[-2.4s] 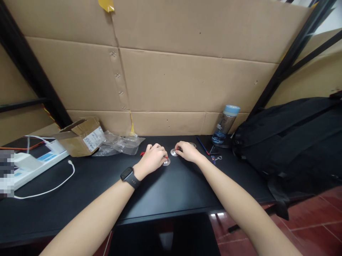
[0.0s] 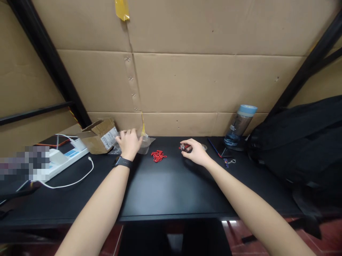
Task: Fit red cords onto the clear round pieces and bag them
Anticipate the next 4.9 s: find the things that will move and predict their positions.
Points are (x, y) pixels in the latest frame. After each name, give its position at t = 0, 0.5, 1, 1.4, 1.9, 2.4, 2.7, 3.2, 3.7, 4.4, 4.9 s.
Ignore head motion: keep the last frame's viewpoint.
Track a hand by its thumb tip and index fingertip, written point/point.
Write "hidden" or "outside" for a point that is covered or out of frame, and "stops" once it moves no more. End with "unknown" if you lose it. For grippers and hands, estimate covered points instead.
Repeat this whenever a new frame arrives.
clear round piece with red cord: (183, 147) (189, 141) (193, 140) (195, 153) (193, 154) (188, 155) (186, 155) (184, 156) (182, 153) (180, 149) (180, 155)
clear round piece with red cord: (185, 148) (191, 141) (196, 141) (196, 153) (194, 154) (188, 155) (186, 155) (185, 156) hidden hidden hidden
small clear plastic bag: (143, 142) (167, 136) (183, 159) (185, 156) (185, 156) (181, 151) (180, 150) (179, 151) (182, 156) (182, 148) (182, 155)
left hand: (140, 136)/(138, 131) (158, 135)/(154, 131) (177, 154)/(181, 153) (177, 162)/(187, 164) (182, 165)/(187, 162) (185, 167)/(187, 161) (184, 168)/(189, 163) (179, 168)/(187, 165) (169, 157)/(178, 157) (174, 152)/(174, 150) (178, 158)/(178, 155)
right hand: (183, 152)/(180, 144) (189, 146)/(186, 138) (193, 147)/(190, 138) (195, 162)/(189, 155) (195, 161)/(189, 156) (193, 160)/(190, 156) (191, 160)/(189, 155) (187, 156)/(188, 151) (185, 153)/(184, 148) (186, 150)/(186, 155) (186, 160)/(178, 154)

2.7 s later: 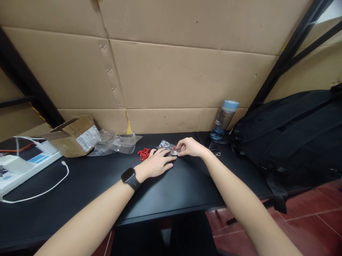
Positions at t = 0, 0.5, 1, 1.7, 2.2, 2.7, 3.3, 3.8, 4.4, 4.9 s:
clear round piece with red cord: (174, 151) (173, 152) (171, 149) (168, 145) (168, 151) (168, 148) (171, 146) (170, 146) (178, 134) (178, 134)
small clear plastic bag: (167, 147) (166, 148) (169, 152) (169, 145) (169, 151) (168, 148) (171, 146) (169, 146) (178, 133) (178, 133)
left hand: (172, 164)/(177, 159) (168, 164)/(176, 161) (157, 154)/(166, 154) (162, 149)/(162, 147) (166, 155)/(166, 152) (163, 148)/(162, 152) (160, 149)/(159, 152) (159, 150)/(160, 151) (154, 156)/(153, 154) (159, 147)/(159, 149)
right hand: (179, 156)/(177, 151) (175, 152)/(176, 147) (173, 149)/(172, 145) (174, 147)/(174, 151) (174, 156)/(166, 151) (171, 146)/(169, 143) (177, 145)/(175, 144) (176, 150)/(170, 150) (188, 147)/(186, 141) (190, 146)/(187, 138)

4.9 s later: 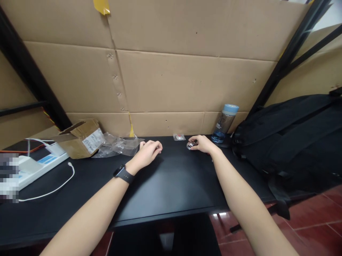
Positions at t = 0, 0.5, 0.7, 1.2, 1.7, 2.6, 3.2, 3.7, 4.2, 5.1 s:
clear round piece: (191, 145) (168, 146) (166, 146) (167, 147) (166, 146) (170, 153) (171, 160) stops
short red cord: hidden (162, 145) (164, 146) (164, 148) (163, 149) (168, 154) (171, 157) stops
left hand: (160, 150)/(161, 152) (165, 147)/(165, 146) (165, 147)/(166, 148) (165, 148)/(166, 148) (164, 147)/(165, 148) (168, 153)/(170, 149) (169, 158)/(169, 155) (153, 156)/(152, 156) stops
right hand: (191, 149)/(188, 142) (167, 155)/(167, 141) (166, 155)/(166, 141) (165, 154)/(169, 143) (168, 148)/(168, 150) (172, 155)/(173, 157) (173, 155)/(174, 156) (190, 149)/(187, 145) (191, 146)/(188, 143) (188, 147)/(185, 143)

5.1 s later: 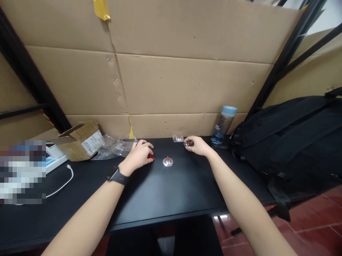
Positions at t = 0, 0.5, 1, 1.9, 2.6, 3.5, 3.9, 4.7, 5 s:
clear round piece: (168, 162) (168, 162) (168, 162) (168, 162) (168, 162) (168, 162) (168, 162) (174, 154) (171, 144)
clear round piece: (189, 144) (184, 145) (167, 147) (165, 148) (165, 148) (167, 152) (164, 159) (162, 153) (162, 153)
short red cord: (152, 156) (160, 152) (164, 148) hidden hidden hidden (164, 157) (160, 152) (160, 152)
left hand: (152, 159)/(153, 157) (161, 153)/(161, 154) (163, 150)/(165, 148) (163, 148)/(164, 152) (164, 149)/(164, 151) (165, 151)/(166, 151) (165, 155)/(166, 157) (161, 151)/(161, 155) (161, 151)/(161, 155)
right hand: (187, 148)/(184, 144) (182, 149)/(180, 143) (168, 154)/(167, 143) (166, 156)/(166, 144) (165, 154)/(166, 144) (169, 152)/(170, 155) (169, 154)/(168, 152) (175, 150)/(174, 151) (174, 143)/(174, 144)

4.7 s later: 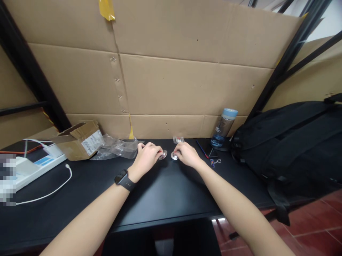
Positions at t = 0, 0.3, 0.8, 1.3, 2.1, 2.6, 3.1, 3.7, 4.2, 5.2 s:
clear round piece: (175, 156) (172, 145) (172, 145) (167, 153) (170, 149) (176, 142) (185, 149) (182, 157) (176, 159) hidden
clear round piece: (163, 154) (163, 155) (164, 149) (166, 153) (169, 149) (175, 142) (184, 149) (181, 157) (175, 159) hidden
small clear plastic bag: hidden hidden hidden hidden hidden (151, 140) (176, 152) (171, 153) (169, 152) (171, 160)
short red cord: (161, 154) (161, 153) (161, 150) (164, 153) (166, 152) (171, 145) hidden hidden hidden hidden
left hand: (162, 152)/(162, 156) (162, 152)/(162, 156) (162, 149)/(163, 152) (165, 151)/(165, 153) (152, 153)/(148, 151) (157, 152)/(159, 145) (172, 167)/(177, 160) (174, 172)/(178, 167) (173, 172)/(177, 166) (163, 163)/(166, 165)
right hand: (176, 152)/(175, 153) (175, 144)/(175, 145) (173, 145)/(174, 146) (168, 151)/(168, 149) (168, 153)/(168, 145) (174, 146)/(173, 139) (183, 157)/(182, 152) (181, 165)/(181, 160) (180, 162)/(177, 159) (172, 155)/(172, 152)

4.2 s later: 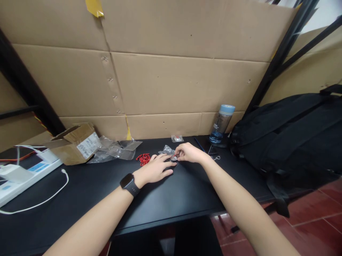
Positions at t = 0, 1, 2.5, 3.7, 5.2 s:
small clear plastic bag: (168, 151) (170, 159) (166, 158) (168, 160) (166, 140)
left hand: (172, 171)/(177, 165) (162, 162)/(166, 164) (161, 163)/(162, 159) (165, 159)/(160, 162) (153, 148)/(153, 149)
right hand: (179, 161)/(176, 158) (171, 155)/(171, 151) (169, 160)/(165, 157) (169, 164)/(168, 157) (189, 150)/(187, 145)

